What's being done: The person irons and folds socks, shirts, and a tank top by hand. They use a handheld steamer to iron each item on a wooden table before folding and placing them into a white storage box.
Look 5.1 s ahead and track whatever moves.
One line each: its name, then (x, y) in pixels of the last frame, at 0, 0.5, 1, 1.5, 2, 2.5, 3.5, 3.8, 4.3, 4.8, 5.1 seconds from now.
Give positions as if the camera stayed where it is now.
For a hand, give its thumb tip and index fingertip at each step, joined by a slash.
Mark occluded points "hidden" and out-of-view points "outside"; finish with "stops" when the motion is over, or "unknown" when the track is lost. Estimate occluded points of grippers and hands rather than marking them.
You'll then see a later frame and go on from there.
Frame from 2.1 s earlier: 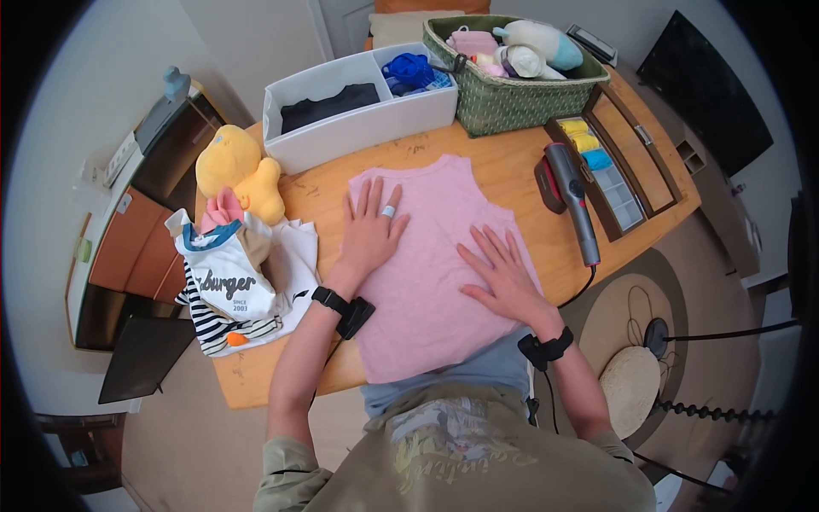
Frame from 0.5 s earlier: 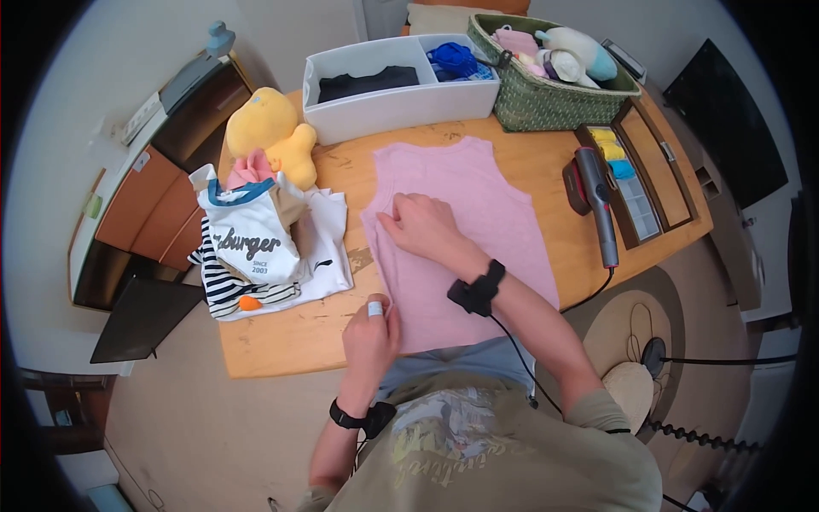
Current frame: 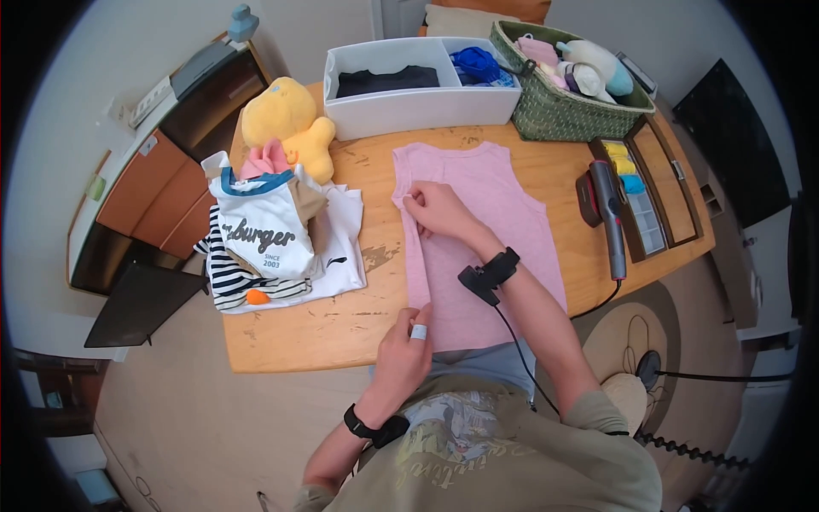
left hand: (423, 335)/(429, 306) (444, 340)/(458, 314) (440, 343)/(432, 316) (427, 361)/(434, 342) (432, 362)/(430, 353) (427, 363)/(423, 358) (542, 326)/(547, 299) (544, 326)/(549, 292) (531, 317)/(534, 297) (437, 211)/(433, 180) (436, 195)/(432, 166)
right hand: (405, 203)/(410, 210) (427, 196)/(423, 192) (419, 207)/(424, 192) (408, 212)/(415, 199) (414, 218)/(415, 199) (421, 218)/(420, 191) (529, 209)/(539, 203) (512, 212)/(523, 202) (513, 196)/(517, 193) (481, 207)/(486, 171) (479, 190)/(483, 157)

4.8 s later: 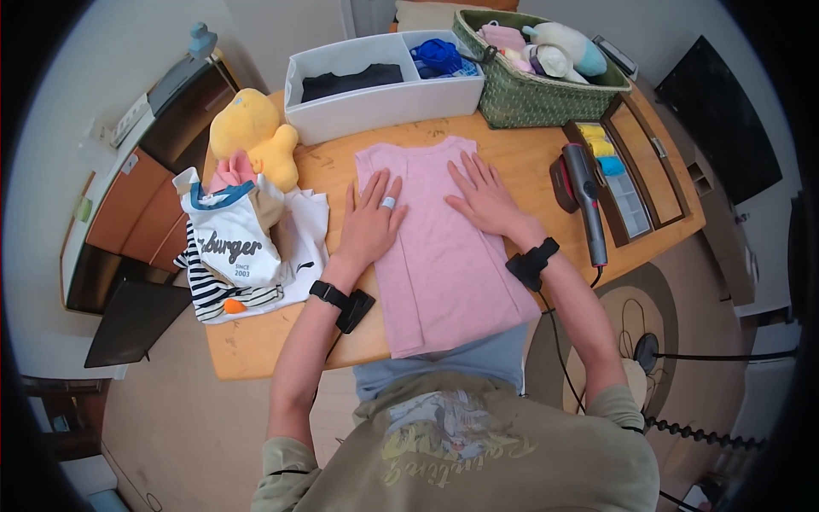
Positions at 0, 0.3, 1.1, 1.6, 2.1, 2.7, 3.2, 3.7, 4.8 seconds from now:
left hand: (403, 209)/(397, 178) (401, 192)/(396, 163) (471, 180)/(460, 170) (472, 176)/(462, 173) (471, 174)/(464, 171) (453, 228)/(454, 207) (403, 339)/(409, 301) (395, 332)/(401, 324) (395, 340)/(392, 323)
right hand: (448, 201)/(452, 163) (446, 184)/(448, 149) (520, 279)/(533, 270) (525, 289)/(534, 278) (487, 310)/(495, 298) (499, 299)/(505, 266) (492, 311)/(499, 272) (489, 313)/(494, 276) (442, 335)/(440, 321)

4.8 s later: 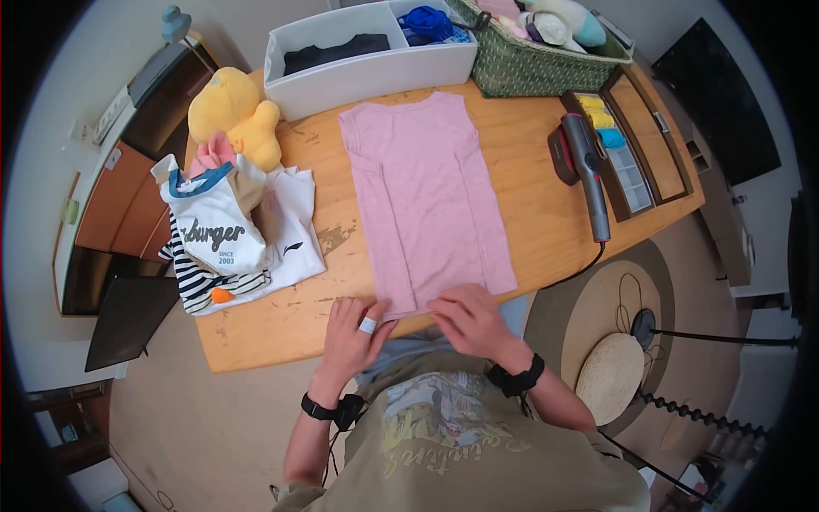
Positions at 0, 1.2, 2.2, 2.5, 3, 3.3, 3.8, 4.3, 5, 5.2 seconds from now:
pink tank top: (426, 198) (427, 219) (428, 224) (426, 210) (422, 210) (423, 207) (422, 205) (423, 206) (453, 129) (453, 179)
left hand: (390, 323)/(386, 305) (384, 339)/(392, 333) (364, 211)/(368, 218) (357, 167)/(357, 173) (349, 163)/(348, 161) (355, 163)/(351, 162) (362, 168)/(351, 164) (364, 174)/(355, 157) (368, 131)/(365, 108) (360, 193)/(370, 176)
right hand: (439, 316)/(437, 302) (511, 316)/(505, 303) (486, 189)/(483, 177) (479, 154)/(475, 145) (475, 150)/(473, 142) (474, 150)/(473, 141) (473, 148)/(478, 146) (472, 151)/(476, 146) (554, 147)/(561, 128) (527, 238)/(526, 222)

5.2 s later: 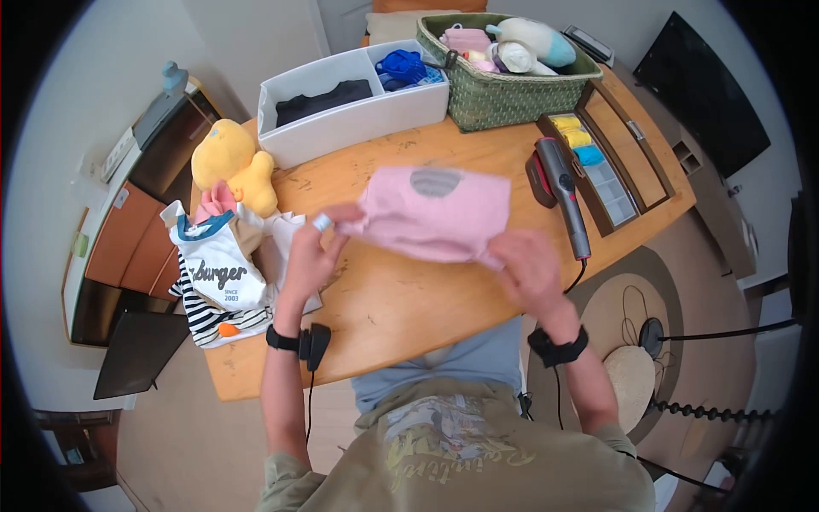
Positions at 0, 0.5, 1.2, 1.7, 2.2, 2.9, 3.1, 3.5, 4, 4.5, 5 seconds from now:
pink tank top: (433, 215) (415, 272) (409, 273) (409, 274) (392, 270) (353, 138) (329, 90) (308, 73) (319, 85) (323, 101) (317, 100)
left hand: (346, 235)/(353, 219) (333, 257)/(345, 250) (360, 316)/(339, 311) (367, 333)/(358, 328) (324, 303)/(316, 290) (251, 148)/(256, 142) (233, 84)/(239, 81) (230, 57)/(236, 54) (253, 75)/(259, 76) (282, 92)/(287, 86) (298, 135)/(297, 134)
right hand: (499, 264)/(494, 249) (427, 354)/(419, 341) (425, 241)/(423, 224) (402, 222)/(400, 204) (407, 218)/(410, 206) (423, 107)/(438, 96) (392, 50)/(405, 38) (354, 31)/(366, 31) (350, 56)/(353, 49) (353, 66)/(353, 56) (356, 112)/(356, 110)

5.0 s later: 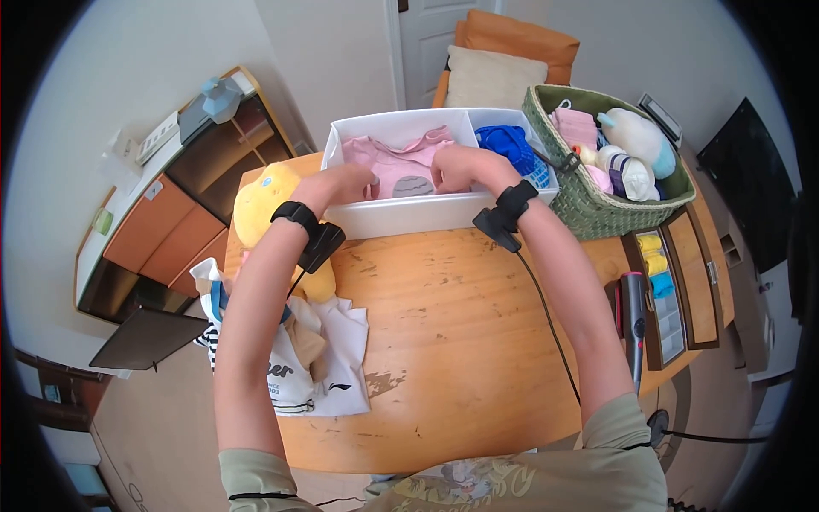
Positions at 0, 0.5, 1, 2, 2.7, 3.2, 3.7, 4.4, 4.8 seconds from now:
left hand: (370, 203)/(368, 197) (371, 204)/(365, 197) (354, 207)/(363, 207) (348, 217)/(358, 199) (247, 343)/(227, 315) (249, 340)/(231, 320) (244, 337)/(227, 320) (242, 343)/(235, 324) (253, 375)/(228, 360)
right hand: (444, 191)/(442, 187) (448, 196)/(442, 190) (448, 186)/(441, 184) (474, 252)/(469, 240) (482, 368)/(479, 367) (488, 364)/(482, 364) (480, 366)/(478, 365) (487, 364)/(481, 364) (487, 364)/(481, 364)

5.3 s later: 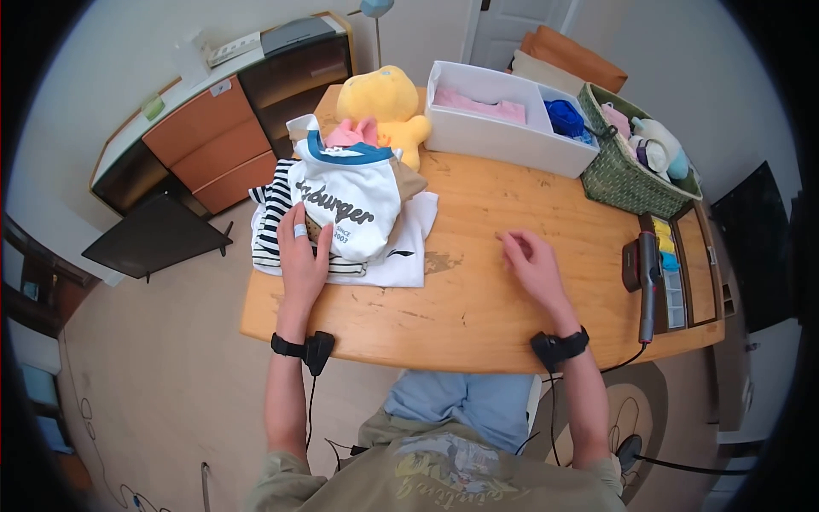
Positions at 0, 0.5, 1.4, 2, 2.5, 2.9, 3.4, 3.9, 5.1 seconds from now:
white shirt with tan sleeves and blue collar: (349, 201) (359, 195) (574, 228) (673, 241) (530, 261) (507, 269) (515, 263) (513, 261) (530, 262)
left hand: (328, 229)/(302, 207) (360, 245)/(318, 199) (578, 117)/(588, 112) (476, 64)/(501, 53) (467, 154)/(456, 148) (457, 192)/(455, 166) (449, 195)/(453, 168) (458, 196)/(458, 165) (471, 349)/(491, 322)
right hand: (503, 238)/(499, 239) (384, 173)/(404, 168) (615, 248)/(650, 205) (748, 295)/(747, 284) (625, 201)/(631, 191) (532, 253)/(539, 250) (569, 209)/(574, 205) (570, 198)/(579, 188) (592, 189)/(589, 180)

